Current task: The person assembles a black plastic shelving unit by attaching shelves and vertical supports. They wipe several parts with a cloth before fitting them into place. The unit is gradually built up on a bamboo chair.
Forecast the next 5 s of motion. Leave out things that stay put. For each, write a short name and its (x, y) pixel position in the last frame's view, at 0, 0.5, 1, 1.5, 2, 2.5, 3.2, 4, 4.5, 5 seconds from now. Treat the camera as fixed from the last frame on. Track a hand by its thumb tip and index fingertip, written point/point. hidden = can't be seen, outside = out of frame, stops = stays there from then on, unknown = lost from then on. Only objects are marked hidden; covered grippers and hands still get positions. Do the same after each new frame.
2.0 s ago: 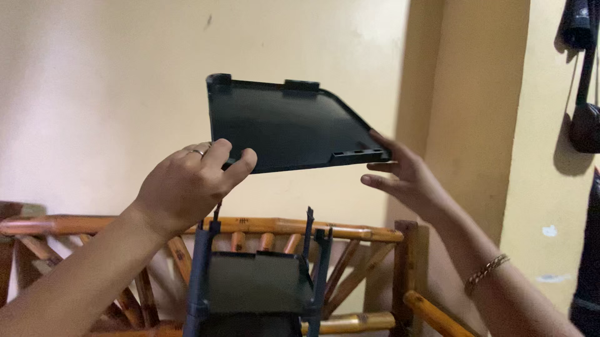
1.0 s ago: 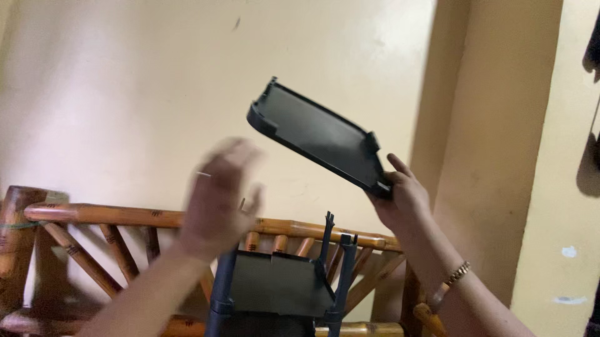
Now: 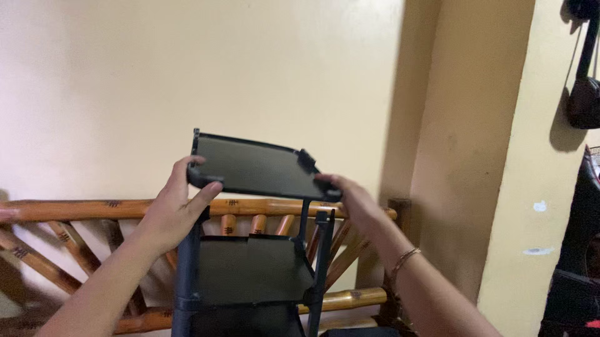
black plastic shelf tray: (258, 168) (258, 196) (259, 195) (256, 194) (257, 195) (268, 197) (280, 201) (260, 203) (264, 201) (265, 199)
black plastic shelving unit: (251, 281) (251, 281) (259, 284) (280, 272) (284, 269) (279, 265) (283, 283) (256, 291) (256, 283) (257, 280)
left hand: (218, 183)/(198, 164) (211, 207)/(200, 190) (210, 199)/(190, 184) (310, 216)/(324, 203) (311, 222)/(321, 202) (208, 208)/(176, 195) (284, 241)/(258, 227) (286, 241)/(293, 250) stops
right hand: (338, 179)/(318, 182) (335, 194)/(316, 201) (333, 197)/(320, 203) (326, 223)/(349, 207) (314, 240)/(317, 233) (327, 231)/(337, 202) (341, 231)/(370, 198) (289, 213)/(279, 210) (286, 211)/(277, 203) (283, 231)/(274, 203)

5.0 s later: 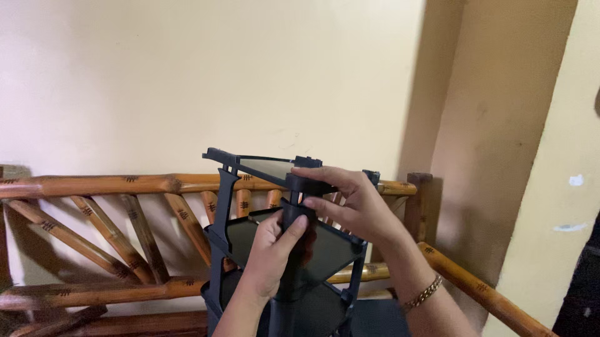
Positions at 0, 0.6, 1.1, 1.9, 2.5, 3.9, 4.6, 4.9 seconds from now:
black plastic shelf tray: (284, 171) (284, 170) (284, 172) (278, 171) (279, 175) (298, 173) (286, 179) (286, 154)
black plastic shelving unit: (286, 257) (288, 249) (288, 256) (280, 252) (279, 262) (299, 256) (283, 263) (283, 254)
left hand: (303, 217)/(310, 225) (291, 210)/(309, 225) (293, 211)/(309, 226) (292, 207)/(311, 222) (292, 207)/(312, 223) (291, 210)/(300, 223) (321, 229)/(312, 228) (208, 234)/(201, 210)
right hand: (305, 205)/(294, 175) (307, 210)/(296, 176) (304, 214)/(290, 170) (303, 214)/(296, 174) (301, 213)/(292, 174) (362, 187)/(374, 147) (350, 194)/(357, 166) (365, 232)/(372, 212)

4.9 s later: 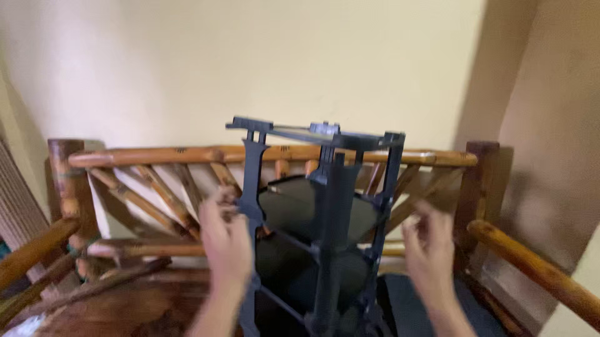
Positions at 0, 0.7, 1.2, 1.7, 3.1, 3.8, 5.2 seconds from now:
black plastic shelf tray: (319, 136) (321, 152) (310, 155) (303, 149) (276, 150) (270, 153) (304, 150)
black plastic shelving unit: (314, 239) (310, 257) (304, 258) (296, 239) (299, 243) (303, 253) (300, 247)
left hand: (240, 215)/(235, 192) (246, 258)/(274, 246) (223, 260)/(237, 245) (240, 206)/(230, 200) (331, 165)/(371, 151) (338, 181)/(370, 167) (322, 162)/(377, 137)
right hand: (406, 221)/(414, 200) (394, 257)/(391, 247) (390, 261)/(370, 273) (384, 259)/(366, 273) (362, 188)/(366, 173) (363, 202)/(412, 158) (347, 215)/(359, 188)

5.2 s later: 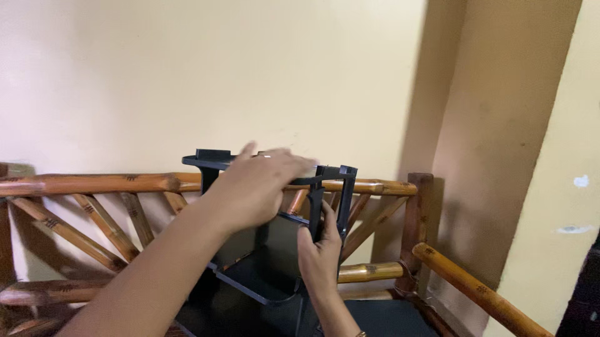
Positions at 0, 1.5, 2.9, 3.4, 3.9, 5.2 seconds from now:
black plastic shelf tray: (262, 165) (271, 171) (277, 175) (245, 174) (248, 170) (247, 169)
black plastic shelving unit: (258, 257) (274, 260) (272, 258) (245, 270) (237, 266) (243, 261)
left hand: (279, 176)/(329, 154) (295, 201)/(320, 188) (214, 210)/(205, 193) (273, 224)/(245, 193) (290, 224)/(254, 190) (286, 226)/(262, 208)
right hand: (304, 225)/(314, 199) (321, 216)/(346, 195) (337, 194)/(339, 166) (298, 215)/(269, 150) (304, 186)/(268, 167) (285, 187)/(262, 157)

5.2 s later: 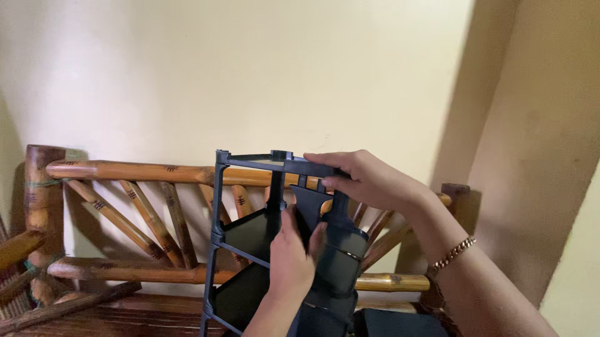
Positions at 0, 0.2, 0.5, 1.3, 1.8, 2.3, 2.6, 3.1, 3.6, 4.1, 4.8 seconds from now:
black plastic shelf tray: (289, 164) (287, 162) (285, 167) (288, 159) (293, 162) (305, 173) (296, 166) (290, 157) (297, 162) (330, 163) (353, 295)
black plastic shelving unit: (281, 253) (277, 251) (278, 250) (285, 238) (287, 238) (290, 259) (285, 266) (275, 255) (280, 257) (243, 268) (231, 300)
left hand: (323, 222)/(299, 203) (321, 220)/(298, 203) (320, 221)/(298, 206) (246, 181)/(243, 159) (242, 193)/(244, 161) (255, 192)/(245, 167) (251, 193)/(242, 161) (229, 227)/(210, 219) (231, 260)/(208, 245) (233, 199)/(216, 199) (317, 311)/(303, 286)
right hand: (325, 183)/(303, 153) (326, 185)/(306, 159) (319, 203)/(301, 167) (323, 191)/(337, 164) (328, 187)/(337, 172) (322, 270)/(353, 237) (311, 266)/(343, 233) (349, 210)/(371, 181) (326, 216)/(341, 180) (334, 207)/(350, 204) outside

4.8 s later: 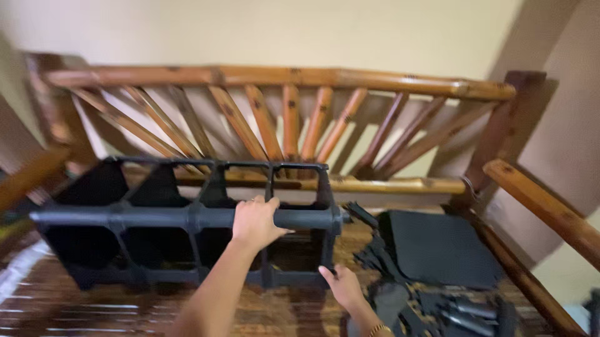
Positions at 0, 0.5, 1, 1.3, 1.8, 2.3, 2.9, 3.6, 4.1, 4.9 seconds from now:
black plastic shelf tray: (330, 220) (296, 222) (301, 225) (308, 235) (328, 218) stops
black plastic shelving unit: (187, 223) (188, 223) (201, 225) (211, 227) (232, 222) stops
black plastic support post: hidden (355, 259) (355, 259) (354, 274) (365, 258) (326, 232) (325, 242) (370, 241) (370, 230) (345, 218)
grey cloth: (387, 304) (387, 304) (387, 304) (387, 304) (387, 304) (308, 327) (342, 228) (368, 258) (350, 246) (345, 252)
left hand: (290, 233)/(276, 207) (240, 240)/(235, 208) (259, 249)/(243, 217) (239, 257)/(230, 231) (269, 246)/(262, 217) (312, 234)/(320, 230) (296, 234)/(309, 250) (339, 237)/(340, 250) (342, 235)/(336, 241) (315, 212)/(325, 227)
right hand: (323, 268)/(336, 276) (339, 306)/(349, 290) (337, 289)/(347, 266) (355, 303)/(354, 297) (358, 272)/(349, 262) (324, 273)/(319, 275) (373, 228)/(366, 221) (398, 230)/(383, 224) (365, 238)/(366, 225) (367, 230)/(358, 228)

